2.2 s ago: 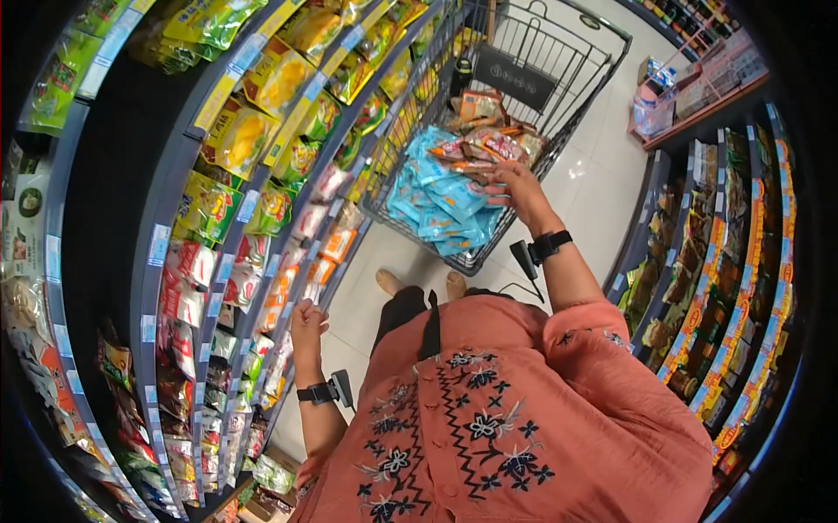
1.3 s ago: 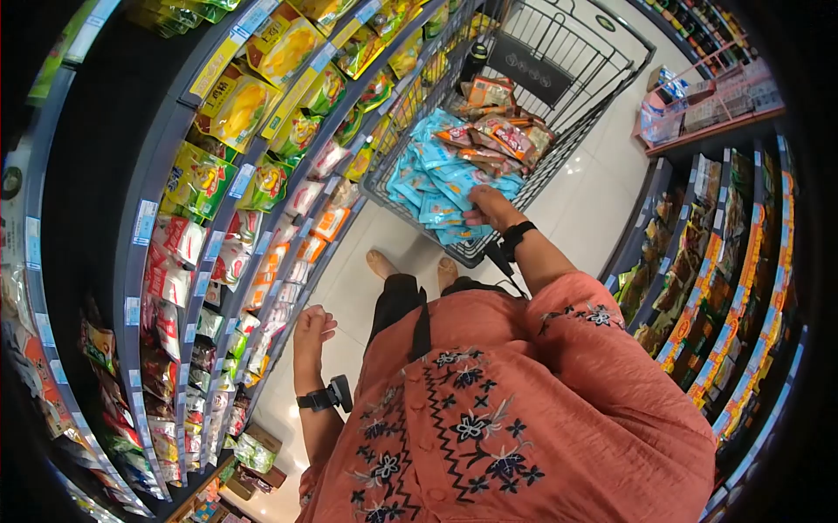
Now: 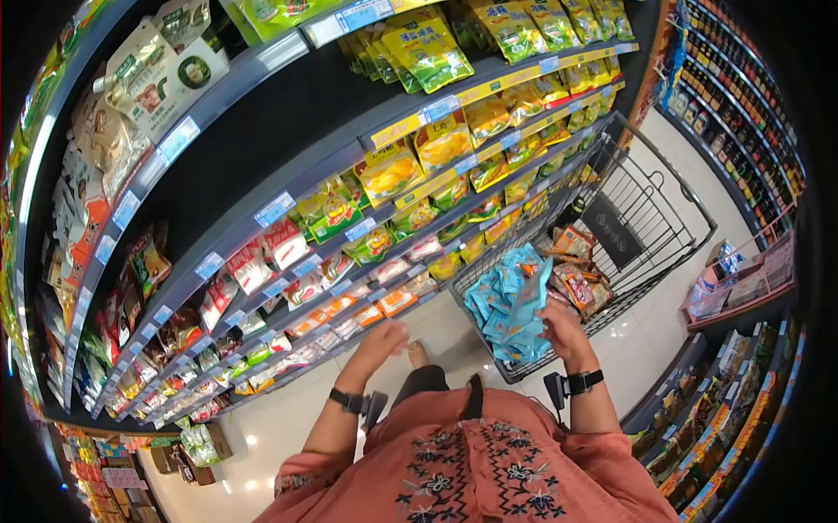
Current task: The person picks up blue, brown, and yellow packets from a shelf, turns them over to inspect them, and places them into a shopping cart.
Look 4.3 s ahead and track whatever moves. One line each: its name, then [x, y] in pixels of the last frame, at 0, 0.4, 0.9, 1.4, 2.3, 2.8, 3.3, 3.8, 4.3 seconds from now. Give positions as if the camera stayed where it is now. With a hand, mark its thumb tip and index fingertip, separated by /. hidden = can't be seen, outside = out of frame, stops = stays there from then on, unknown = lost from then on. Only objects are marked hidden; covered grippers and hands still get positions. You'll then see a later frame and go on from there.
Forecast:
light blue seasoning packet: [529, 295] [479, 303] [393, 291] [376, 298] [378, 303] [375, 303] [369, 302] [363, 306] [368, 312]
left hand: [402, 327]/[407, 331] [429, 293]/[453, 291] [365, 295]/[369, 277] [346, 302]/[352, 284] [320, 302]/[351, 284] [332, 304]/[348, 288] [329, 305]/[342, 287] [325, 304]/[337, 287] [327, 307]/[343, 293]
right hand: [540, 311]/[536, 309] [529, 317]/[509, 304] [458, 310]/[437, 300] [426, 319]/[411, 318] [427, 325]/[414, 322] [424, 325]/[410, 321] [427, 319]/[410, 319] [432, 308]/[419, 306] [433, 315]/[422, 314]

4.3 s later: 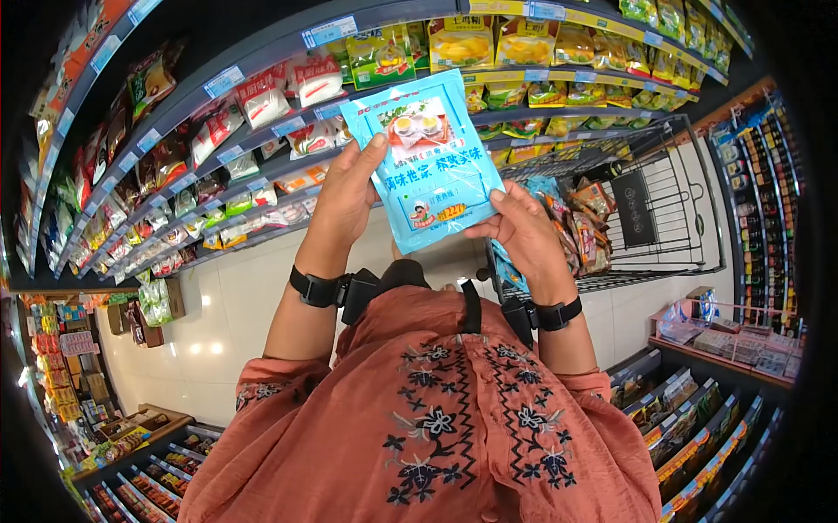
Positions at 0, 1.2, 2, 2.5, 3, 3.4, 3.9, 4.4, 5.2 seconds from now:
light blue seasoning packet: [424, 161] [431, 171] [444, 177] [435, 168] [437, 166] [442, 128] [437, 35] outside outside
left hand: [381, 136]/[398, 130] [388, 147]/[408, 140] [404, 149]/[421, 144] [411, 151]/[435, 144] [416, 149]/[411, 128] [407, 127]/[415, 115] [413, 33]/[408, 41] outside outside
right hand: [498, 191]/[482, 186] [485, 201]/[471, 183] [495, 206]/[482, 191] [485, 226]/[475, 205] [482, 179]/[472, 168] [493, 118]/[473, 111] [493, 39]/[473, 36] outside/[468, 0] [496, 88]/[485, 90]

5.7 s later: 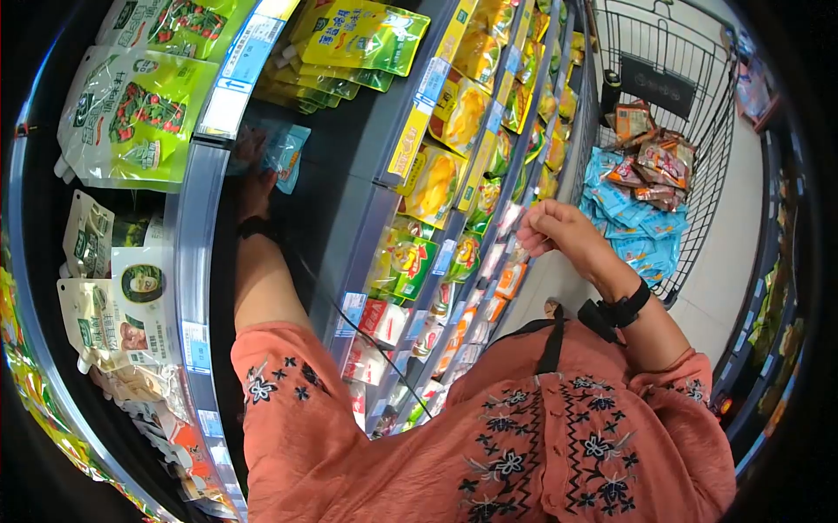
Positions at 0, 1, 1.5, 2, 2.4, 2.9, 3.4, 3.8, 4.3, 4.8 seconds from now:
light blue seasoning packet: hidden hidden hidden [613, 204] [616, 205] [634, 203] [673, 247] [648, 234] [647, 227] [602, 366]
small stack of light blue packets: hidden hidden hidden hidden hidden [634, 220] [635, 314] [597, 286] [578, 258] [668, 225]
left hand: [274, 171]/[264, 157] [590, 213]/[577, 207] [619, 211]/[609, 220] [612, 200]/[612, 215] [617, 207]/[620, 214] [634, 210]/[626, 222] [653, 237]/[647, 231] [538, 190]/[583, 192] [577, 284]/[577, 255] [579, 373]/[571, 345]
right hand: [534, 217]/[525, 224] [682, 186]/[677, 191] [718, 241]/[712, 245] [729, 264]/[723, 267] [723, 271]/[716, 273] [715, 237]/[708, 240] [692, 227]/[647, 212] [666, 235]/[628, 233] [673, 217]/[635, 210] [679, 219]/[650, 214]

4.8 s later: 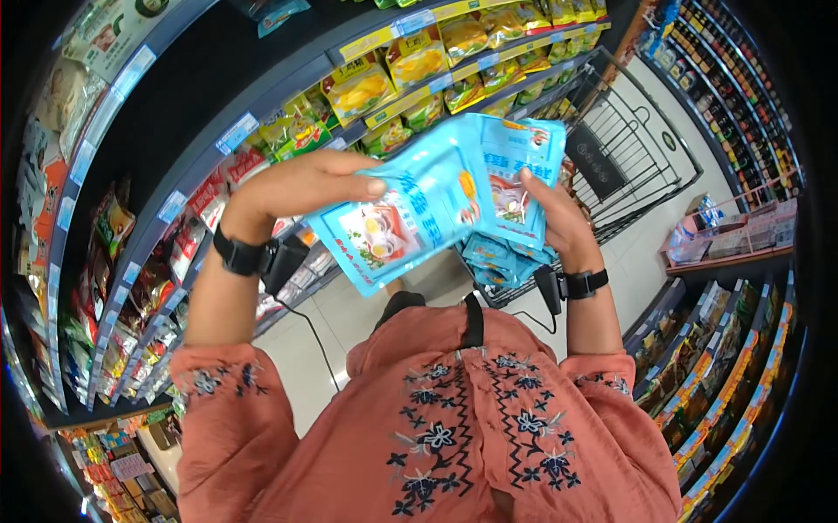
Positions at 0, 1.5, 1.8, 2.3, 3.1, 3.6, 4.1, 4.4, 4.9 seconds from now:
light blue seasoning packet: [406, 209] [388, 145] [377, 143] [314, 98] [285, 14] [287, 18] [284, 14] stops
small stack of light blue packets: [516, 180] [456, 183] [442, 190] [406, 175] [422, 129] [422, 129] [416, 122] [420, 113] [407, 77]
left hand: [384, 183]/[389, 188] [369, 169]/[366, 153] [356, 163]/[348, 144] [301, 118]/[297, 100] [260, 12]/[259, 9] [264, 15]/[258, 14] [259, 19]/[260, 21] [303, 21]/[303, 28] [361, 100]/[373, 99]
right hand: [525, 173]/[505, 171] [445, 180]/[437, 161] [431, 180]/[422, 168] [413, 161]/[402, 157] [436, 123]/[425, 125] [435, 124]/[426, 127] [427, 120]/[418, 120] [432, 112]/[419, 110] [424, 79]/[401, 76]

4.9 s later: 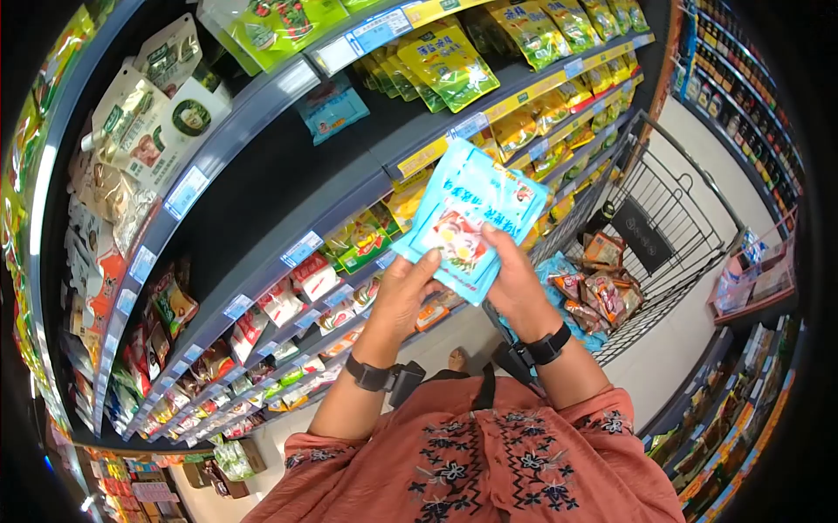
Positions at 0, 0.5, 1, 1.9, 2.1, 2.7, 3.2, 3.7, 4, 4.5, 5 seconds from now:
small stack of light blue packets: [471, 220] [373, 233] [354, 227] [318, 187] [313, 186] [336, 125] [345, 108] [346, 113] [343, 105] [338, 96] [333, 109]
left hand: [429, 250]/[439, 239] [343, 226]/[349, 213] [291, 202]/[304, 192] [305, 215]/[309, 197] [298, 212]/[301, 196] [317, 144]/[312, 126] [334, 117]/[327, 104] [330, 123]/[319, 115] [350, 125]/[339, 107] [357, 122]/[347, 125] [502, 267]/[497, 261]
right hand: [488, 226]/[464, 215] [440, 225]/[439, 202] [380, 217]/[376, 213] [343, 186]/[336, 181] [341, 192]/[333, 187] [357, 117]/[356, 112] [382, 135]/[381, 120] [409, 167]/[402, 156] [444, 207]/[438, 200] [534, 287]/[528, 288] [616, 295]/[615, 295]

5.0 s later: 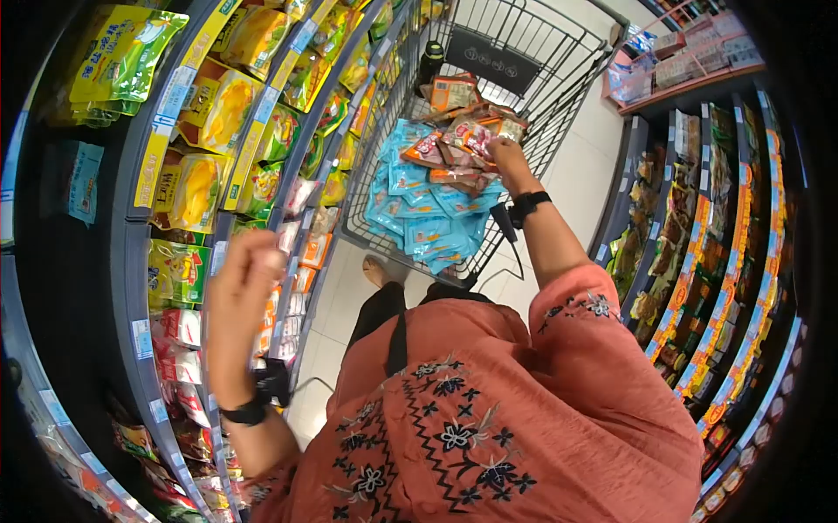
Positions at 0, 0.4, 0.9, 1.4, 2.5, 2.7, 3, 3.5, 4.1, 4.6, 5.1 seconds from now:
brown and orange seasoning packet: [471, 141] [474, 142] [474, 143] [473, 141] [436, 164] [333, 252] [229, 361] [165, 404] [155, 410] [117, 401] [88, 352]
left hand: [272, 257]/[270, 243] [356, 319]/[354, 314] [363, 317]/[361, 313] [367, 317]/[366, 315] [332, 319]/[325, 297] [296, 351]/[269, 306] [244, 411]/[223, 358] [183, 433]/[180, 408] [159, 443]/[160, 421] [121, 427]/[123, 418] [87, 373]/[78, 362]
right hand: [485, 144]/[484, 144] [493, 154]/[500, 151] [493, 159]/[498, 157] [489, 159]/[499, 155] [460, 146]/[456, 150] [353, 228]/[343, 229] [200, 359]/[192, 359] [158, 425]/[155, 407] [160, 426]/[154, 414] [161, 416]/[161, 406] [178, 397]/[180, 388]

